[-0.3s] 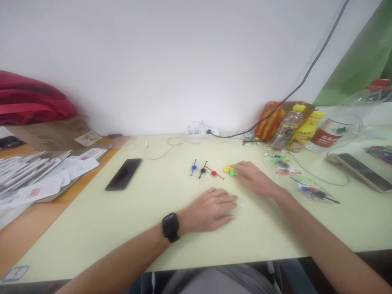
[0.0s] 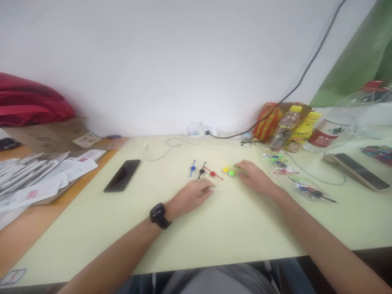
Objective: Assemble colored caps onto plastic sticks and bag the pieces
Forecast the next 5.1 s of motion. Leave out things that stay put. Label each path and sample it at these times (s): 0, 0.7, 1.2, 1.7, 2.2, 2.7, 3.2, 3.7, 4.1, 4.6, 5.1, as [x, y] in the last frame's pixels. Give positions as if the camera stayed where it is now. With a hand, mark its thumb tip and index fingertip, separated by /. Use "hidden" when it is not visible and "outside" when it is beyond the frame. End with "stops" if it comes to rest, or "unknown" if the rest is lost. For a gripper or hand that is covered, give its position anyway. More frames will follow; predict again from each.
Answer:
white plastic stick with round cap: [213, 189] [211, 183] [210, 178] [208, 177] stops
green plastic stick with round cap: [231, 173] [232, 173] [231, 173] [234, 174] [236, 173] [221, 191] [213, 184] [213, 187] [213, 186] [213, 188] [214, 190]
left hand: [213, 191]/[216, 192] [210, 187]/[214, 187] [208, 187]/[215, 181] [208, 188]/[215, 177] [211, 188]/[216, 182] [222, 192]/[223, 183] [218, 192]/[216, 184] [220, 192]/[216, 188] [219, 190]/[220, 186] [216, 193]/[220, 188] [217, 194]/[218, 193]
right hand: [240, 174]/[233, 169] [240, 171]/[235, 167] [230, 177]/[223, 171] [231, 177]/[226, 172] [233, 177]/[234, 175] [220, 197]/[220, 190] [226, 179]/[221, 177] [223, 184]/[214, 183] [222, 189]/[213, 182] [222, 191]/[221, 194] [221, 192]/[221, 195]

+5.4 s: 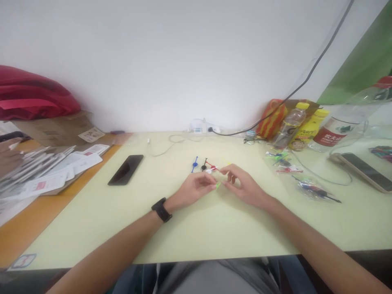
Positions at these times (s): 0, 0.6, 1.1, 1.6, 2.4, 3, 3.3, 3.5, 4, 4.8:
green plastic stick with round cap: [217, 185] [217, 179] [218, 180] [219, 183] [217, 179] [216, 181] [215, 179] [211, 174] [198, 161] [184, 153]
left hand: [218, 188]/[217, 186] [217, 183]/[214, 178] [217, 184]/[215, 179] [218, 186]/[216, 182] [217, 183]/[215, 178] [216, 181]/[215, 177] [215, 179]/[214, 175] [210, 173]/[211, 170] [197, 159]/[197, 159] [183, 152]/[182, 151]
right hand: [225, 182]/[221, 176] [225, 180]/[239, 196] [222, 182]/[228, 183] [223, 180]/[222, 176] [219, 184]/[225, 186] [226, 180]/[226, 182] [223, 179]/[232, 190] [229, 170]/[230, 173] [236, 170]/[229, 165] [240, 167]/[237, 166]

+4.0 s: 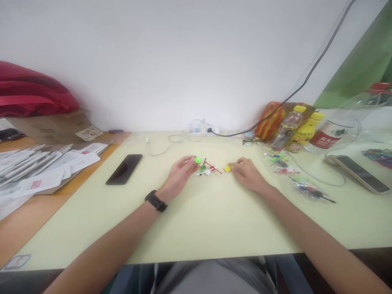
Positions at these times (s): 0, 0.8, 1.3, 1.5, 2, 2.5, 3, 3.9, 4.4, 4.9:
green plastic stick with round cap: [198, 160] [184, 152] [182, 158] [183, 161] [188, 166] stops
yellow plastic stick with round cap: [227, 168] [227, 168] [227, 168] [227, 168] [228, 168] [222, 175] [209, 174] [213, 181] [215, 180] [217, 181]
left hand: [196, 159]/[196, 158] [183, 152]/[182, 151] [182, 154]/[182, 156] [188, 164]/[185, 162] [185, 158]/[185, 157] [212, 173]/[213, 171] [213, 178]/[214, 175] [218, 187]/[223, 182] [215, 184]/[220, 181] [217, 185]/[219, 182]
right hand: [235, 170]/[228, 165] [238, 167]/[236, 167] [238, 167]/[233, 163] [237, 168]/[233, 165] [231, 171]/[228, 169] [224, 179]/[222, 176] [225, 179]/[222, 180] [220, 186]/[220, 187] [223, 183]/[220, 184] [225, 179]/[222, 177]

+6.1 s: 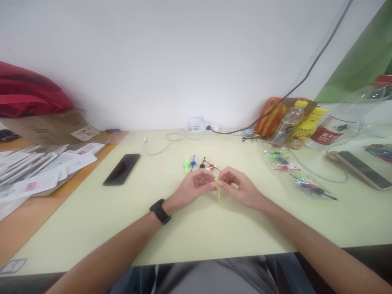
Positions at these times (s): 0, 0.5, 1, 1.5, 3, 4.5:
yellow plastic stick with round cap: [218, 185] [216, 179] [218, 183] [216, 178] [211, 174] [218, 181]
left hand: [217, 186]/[215, 181] [214, 181]/[212, 177] [217, 185]/[215, 181] [215, 181]/[213, 177] [208, 173]/[210, 171] [217, 187]/[213, 181]
right hand: [220, 183]/[219, 182] [224, 177]/[235, 195] [219, 183]/[223, 184] [226, 176]/[228, 186] [223, 173]/[230, 185] [219, 182]/[222, 186]

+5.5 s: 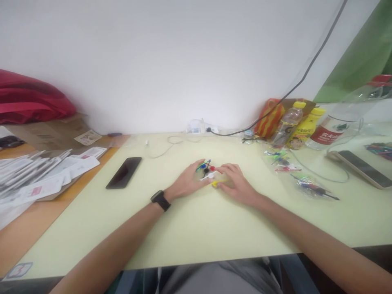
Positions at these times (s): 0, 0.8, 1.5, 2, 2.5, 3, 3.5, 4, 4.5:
blue plastic stick with round cap: [203, 167] [213, 171] stops
red plastic stick with round cap: [212, 169] [220, 172] stops
clear plastic bag: hidden [228, 145] [225, 144] [213, 149] [211, 145] [209, 149] [210, 149] [210, 146] [204, 123]
left hand: [211, 182]/[207, 160] [212, 176]/[218, 169] [205, 166]/[207, 160] [195, 155]/[197, 154] [184, 151]/[189, 150] [195, 123]/[199, 126] [204, 141]/[203, 145] [208, 143]/[209, 143] [192, 119]/[191, 122]
right hand: [219, 185]/[214, 173] [223, 163]/[221, 158] [228, 152]/[229, 146] [226, 153]/[224, 150] [228, 144]/[225, 144] [218, 138]/[216, 135] [214, 137]/[216, 143] [213, 134]/[218, 141] [217, 123]/[220, 127]

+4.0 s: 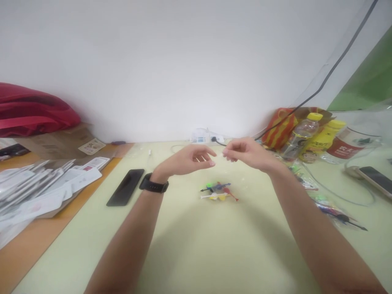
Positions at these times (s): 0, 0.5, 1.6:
clear plastic bag: [219, 169] [212, 140] [216, 157]
left hand: [216, 165]/[218, 162] [199, 135]/[197, 137] [213, 162]/[212, 164]
right hand: [222, 154]/[227, 160] [226, 140]/[229, 143] [227, 167]/[219, 155]

